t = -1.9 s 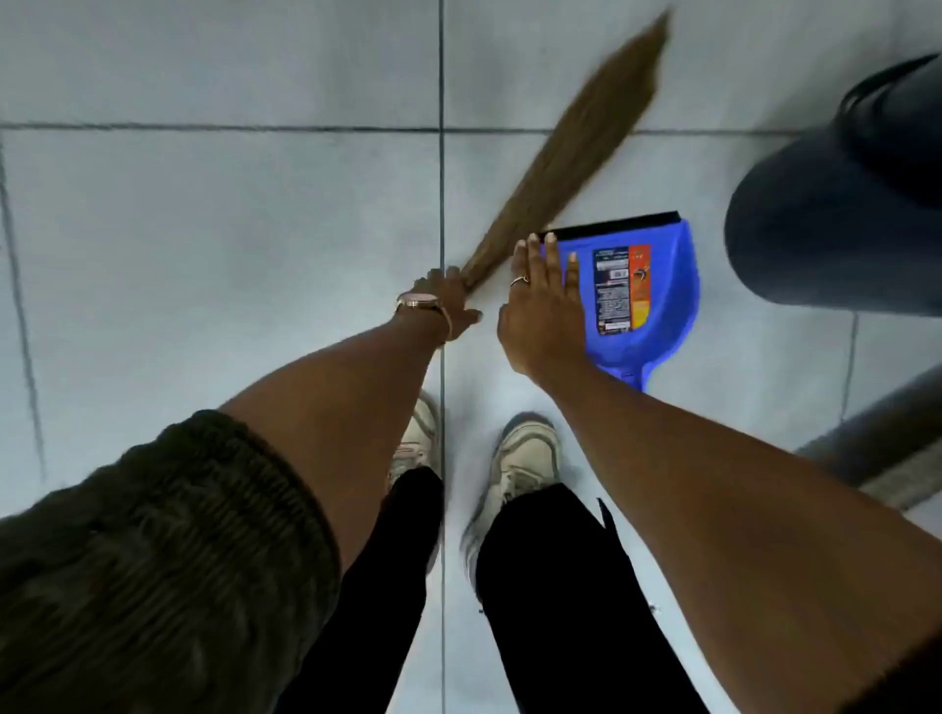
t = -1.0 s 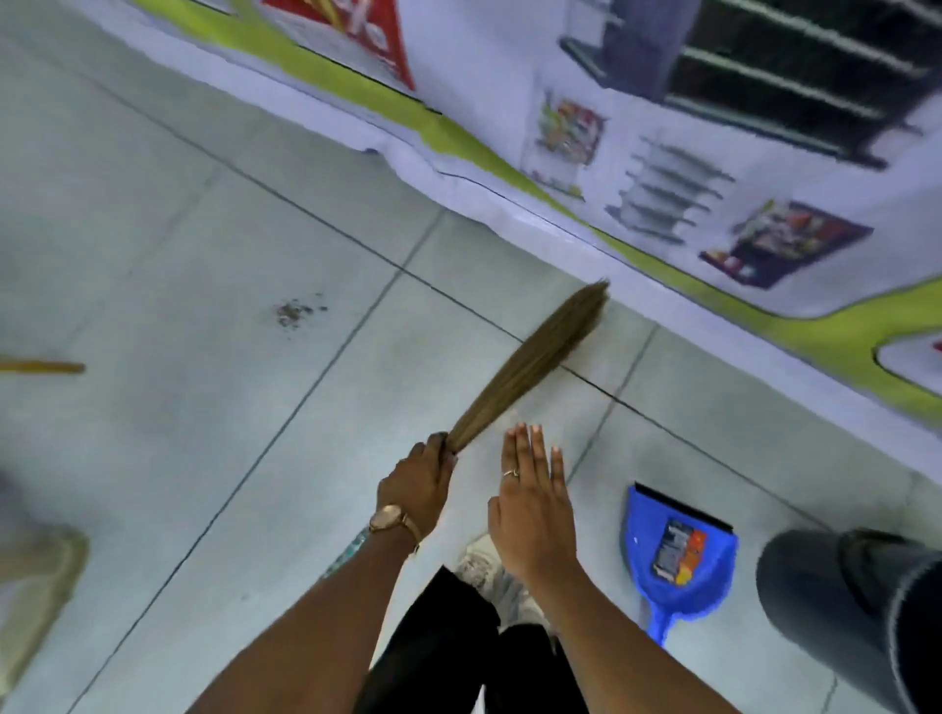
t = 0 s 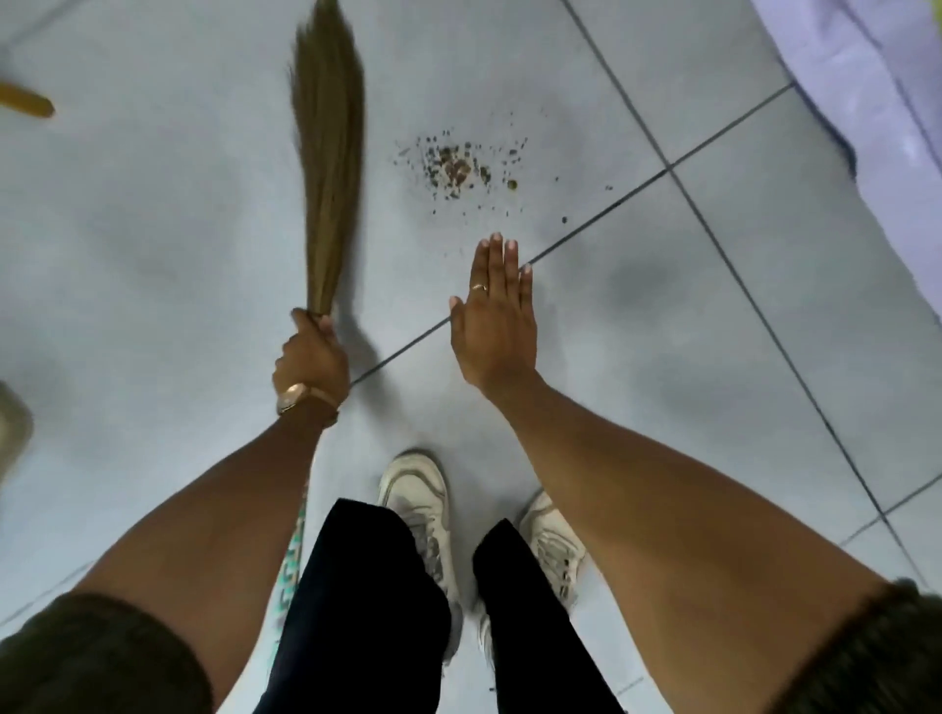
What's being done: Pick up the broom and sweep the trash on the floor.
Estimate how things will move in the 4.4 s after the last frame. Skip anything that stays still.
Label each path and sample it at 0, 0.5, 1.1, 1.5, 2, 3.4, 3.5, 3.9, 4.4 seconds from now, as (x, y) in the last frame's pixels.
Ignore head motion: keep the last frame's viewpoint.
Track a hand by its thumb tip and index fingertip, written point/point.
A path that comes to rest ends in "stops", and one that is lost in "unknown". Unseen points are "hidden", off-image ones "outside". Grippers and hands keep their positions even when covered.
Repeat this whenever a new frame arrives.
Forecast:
grass broom with green handle: (325, 228) (483, 231) (490, 343) (459, 265) (474, 169) (454, 142) (485, 121) outside outside
small pile of brown debris: (456, 166) (543, 186) (542, 182) (535, 193) (516, 101) hidden hidden (479, 124) (479, 124)
left hand: (321, 321)/(308, 330) (454, 317)/(438, 321) (406, 383)/(402, 361) (374, 302)/(373, 285) (404, 223)/(397, 214) (401, 254)/(377, 179) (420, 273)/(384, 186) outside/(798, 674) outside
right hand: (459, 295)/(490, 242) (504, 343)/(532, 294) (506, 385)/(534, 331) (463, 336)/(488, 292) (482, 304)/(505, 262) (649, 350)/(721, 265) (723, 411)/(809, 309) outside outside

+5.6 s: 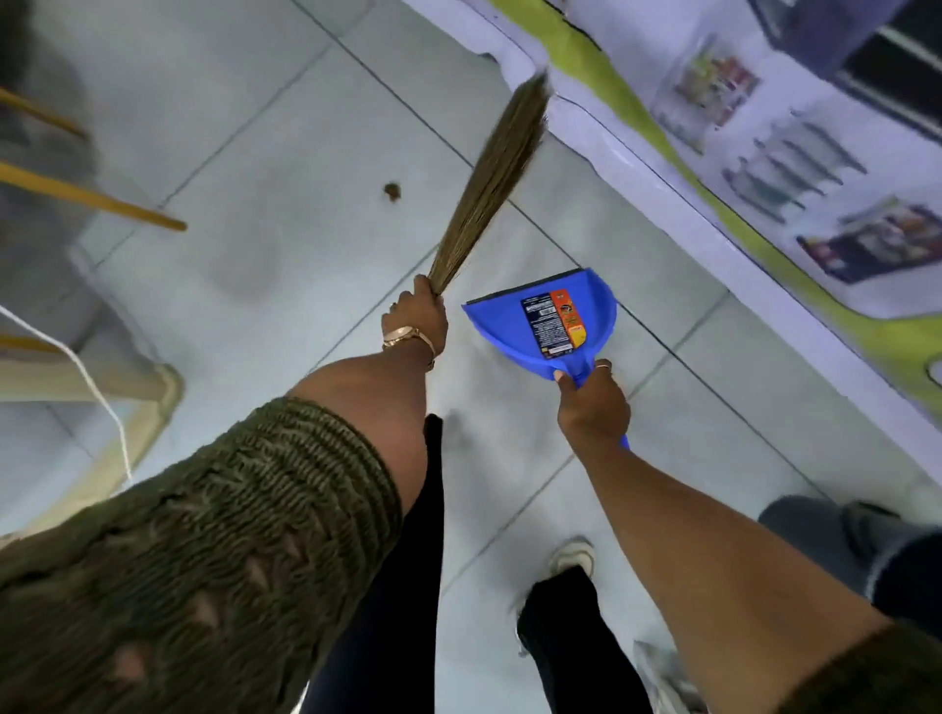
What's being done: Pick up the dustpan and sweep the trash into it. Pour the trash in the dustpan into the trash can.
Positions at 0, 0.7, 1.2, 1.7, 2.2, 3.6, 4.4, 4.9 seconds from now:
grass broom with green handle: (471, 218) (311, 207) (344, 219) (350, 228) (324, 223) (556, 143) outside outside
blue plastic dustpan: (553, 324) (423, 233) (430, 218) (435, 226) (438, 231) (763, 432) outside outside
small pile of brown debris: (391, 191) (391, 191) (393, 193) (403, 206) (437, 237) (758, 401) hidden hidden
left hand: (435, 295)/(421, 292) (300, 252)/(292, 234) (309, 259)/(315, 242) (318, 278)/(321, 248) (304, 270)/(303, 251) (451, 217)/(461, 134) outside outside
right hand: (564, 370)/(590, 374) (429, 250)/(447, 233) (448, 238)/(458, 228) (447, 254)/(457, 241) (461, 261)/(471, 247) (686, 561)/(723, 577) outside outside

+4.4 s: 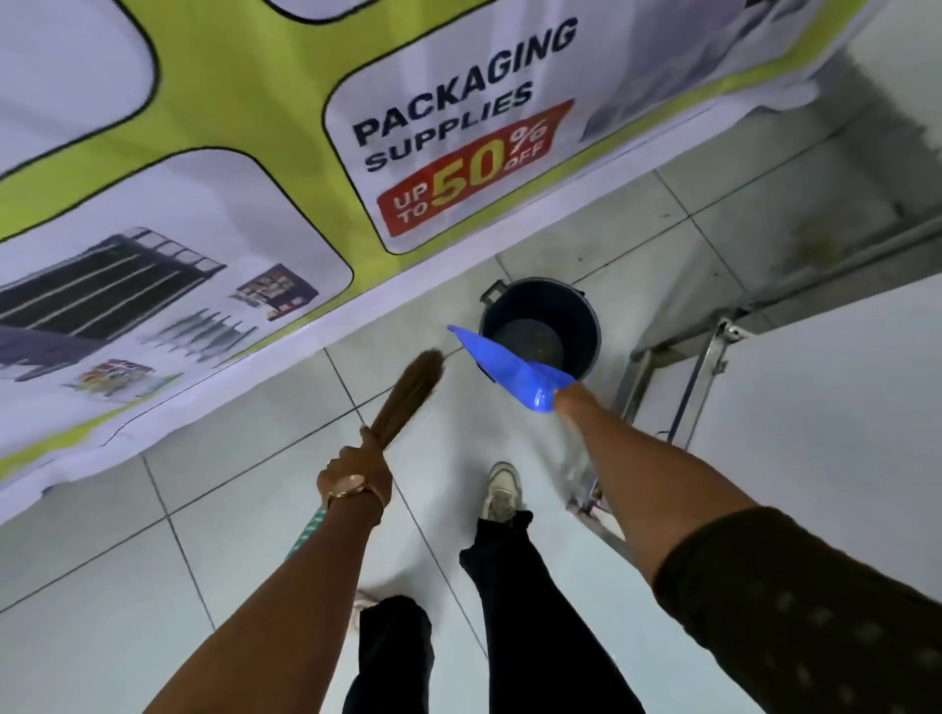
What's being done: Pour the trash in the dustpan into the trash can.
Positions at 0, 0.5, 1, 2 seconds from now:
grass broom with green handle: (396, 412) (399, 404) (376, 429) (385, 434)
blue plastic dustpan: (515, 374) (518, 353) (476, 374) (453, 431)
left hand: (372, 458)/(363, 419) (382, 445)/(370, 413) (366, 473)/(348, 453) (382, 487)/(368, 458)
right hand: (561, 395)/(571, 394) (550, 397)/(555, 408) (498, 435)/(505, 426) (475, 475)/(493, 449)

